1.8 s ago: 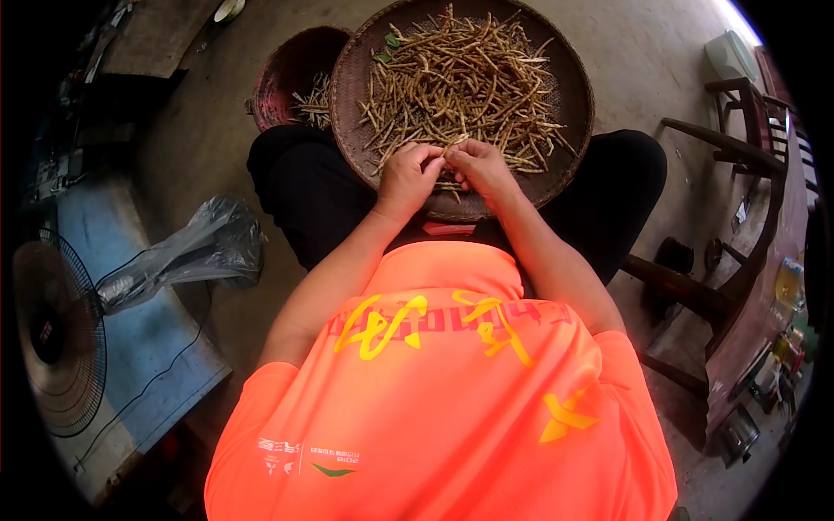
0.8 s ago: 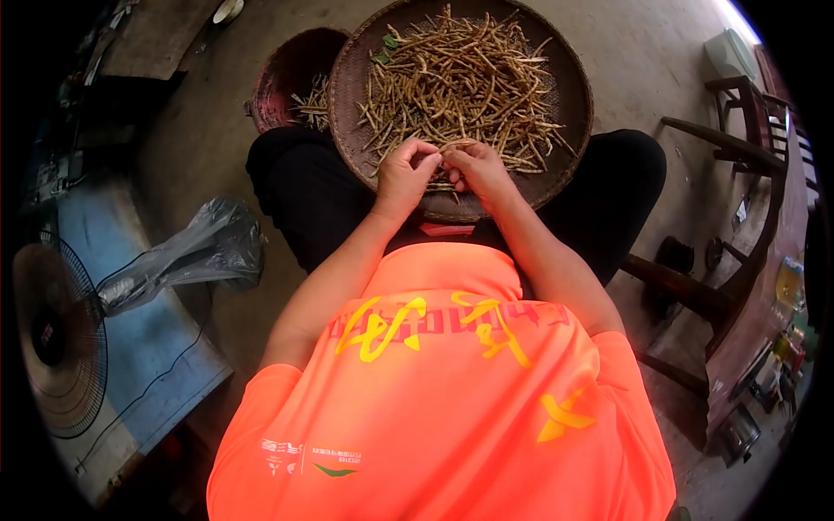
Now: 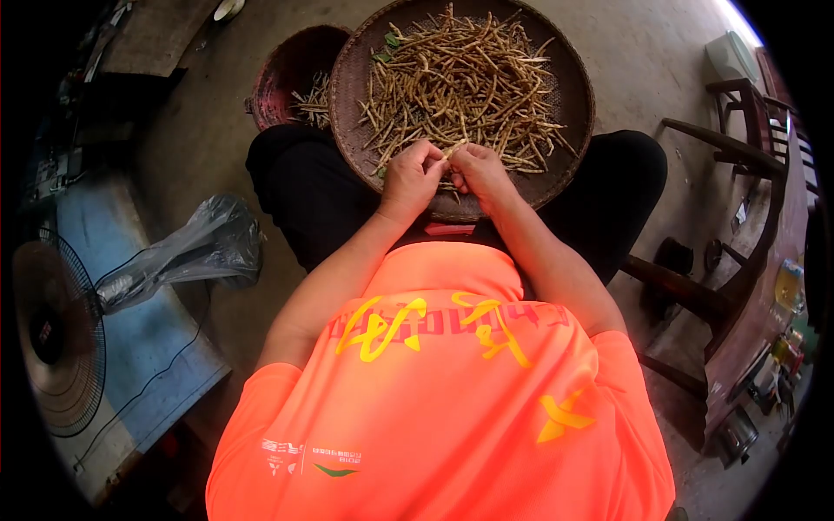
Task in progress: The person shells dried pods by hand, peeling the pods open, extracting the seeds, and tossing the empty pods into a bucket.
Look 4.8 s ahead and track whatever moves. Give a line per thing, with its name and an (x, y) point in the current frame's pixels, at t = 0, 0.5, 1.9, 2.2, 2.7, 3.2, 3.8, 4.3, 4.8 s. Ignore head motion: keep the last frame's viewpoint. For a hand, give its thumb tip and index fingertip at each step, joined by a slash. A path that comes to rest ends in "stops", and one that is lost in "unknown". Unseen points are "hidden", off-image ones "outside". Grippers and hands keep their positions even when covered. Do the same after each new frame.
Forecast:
dried bean pod: (450, 154) (451, 154) (445, 147) (442, 149) (445, 148) (444, 149) (442, 155) (350, 84) hidden
left hand: (444, 162)/(438, 158) (445, 163)/(439, 159) (434, 151)/(434, 153) (432, 151)/(434, 150) (433, 156)/(437, 152) (430, 153)/(432, 147) (434, 155)/(435, 151) (343, 103)/(341, 100) (382, 129)/(378, 125)
right hand: (453, 155)/(450, 162) (457, 154)/(452, 162) (441, 151)/(438, 156) (438, 154)/(439, 159) (441, 153)/(439, 161) (446, 152)/(444, 151) (452, 151)/(442, 156) (457, 158)/(444, 150) (464, 148)/(454, 140)

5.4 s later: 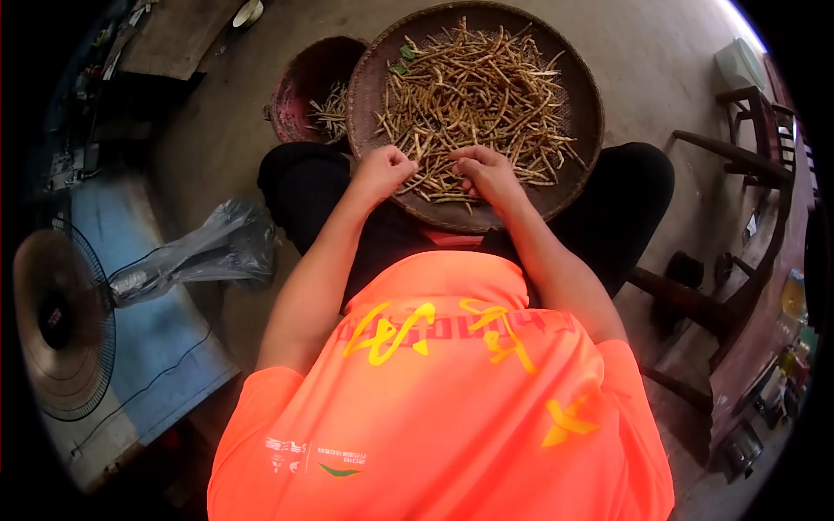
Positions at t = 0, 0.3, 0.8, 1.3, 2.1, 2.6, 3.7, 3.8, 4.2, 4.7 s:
dried bean pod: (414, 147) (450, 165) (455, 162) (456, 162) (455, 166) (449, 172) (457, 163) stops
left hand: (415, 167)/(405, 168) (443, 168)/(444, 173) (453, 166)/(453, 170) (453, 165)/(452, 170) (451, 161)/(453, 171) (445, 159)/(451, 169) (452, 163)/(453, 172) (456, 161)/(455, 171) (456, 163)/(456, 170) (452, 170)/(454, 173)

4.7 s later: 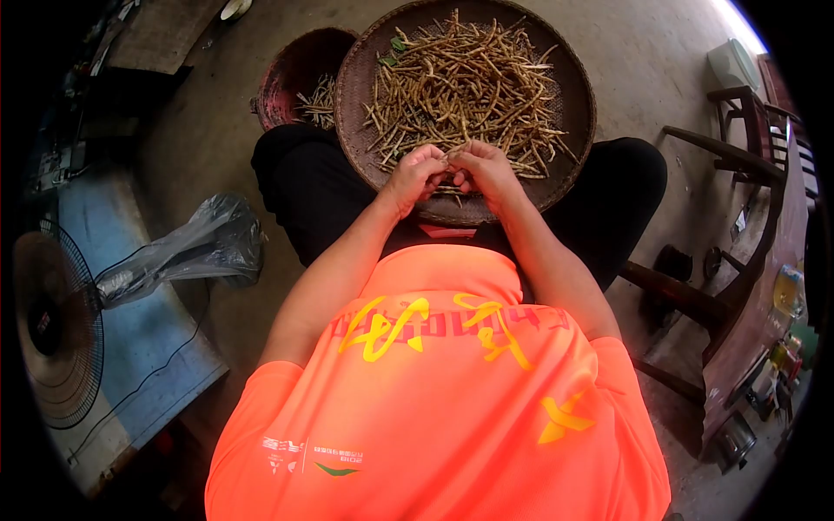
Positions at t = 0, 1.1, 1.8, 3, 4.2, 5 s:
dried bean pod: (450, 159) (450, 158) (452, 155) (461, 148) (444, 178) (450, 163)
right hand: (453, 155)/(452, 157) (450, 158)/(452, 163) (451, 158)/(454, 162) (468, 143)/(470, 149) (451, 154)/(451, 158) (454, 157)/(451, 162)

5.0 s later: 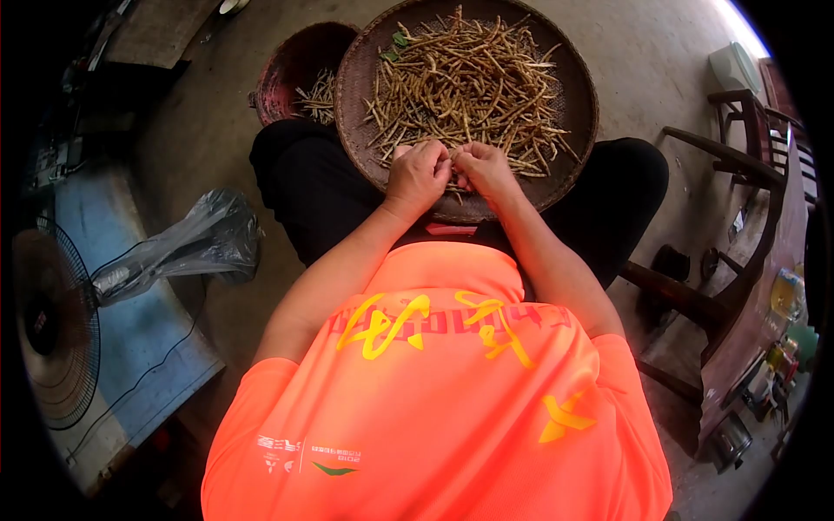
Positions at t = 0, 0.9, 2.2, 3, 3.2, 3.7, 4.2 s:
dried bean pod: (452, 160) (435, 184) (428, 173) hidden hidden hidden hidden
left hand: (448, 162)/(442, 157) (446, 156)/(445, 158) (435, 142)/(434, 144) (381, 98)/(384, 91) (439, 144)/(444, 141) (448, 150)/(446, 151) (454, 161)/(451, 164)
right hand: (456, 154)/(453, 159) (457, 154)/(453, 159) (453, 162)/(454, 161) (471, 153)/(486, 146) (472, 153)/(485, 153) (450, 161)/(454, 164) (457, 152)/(456, 157)

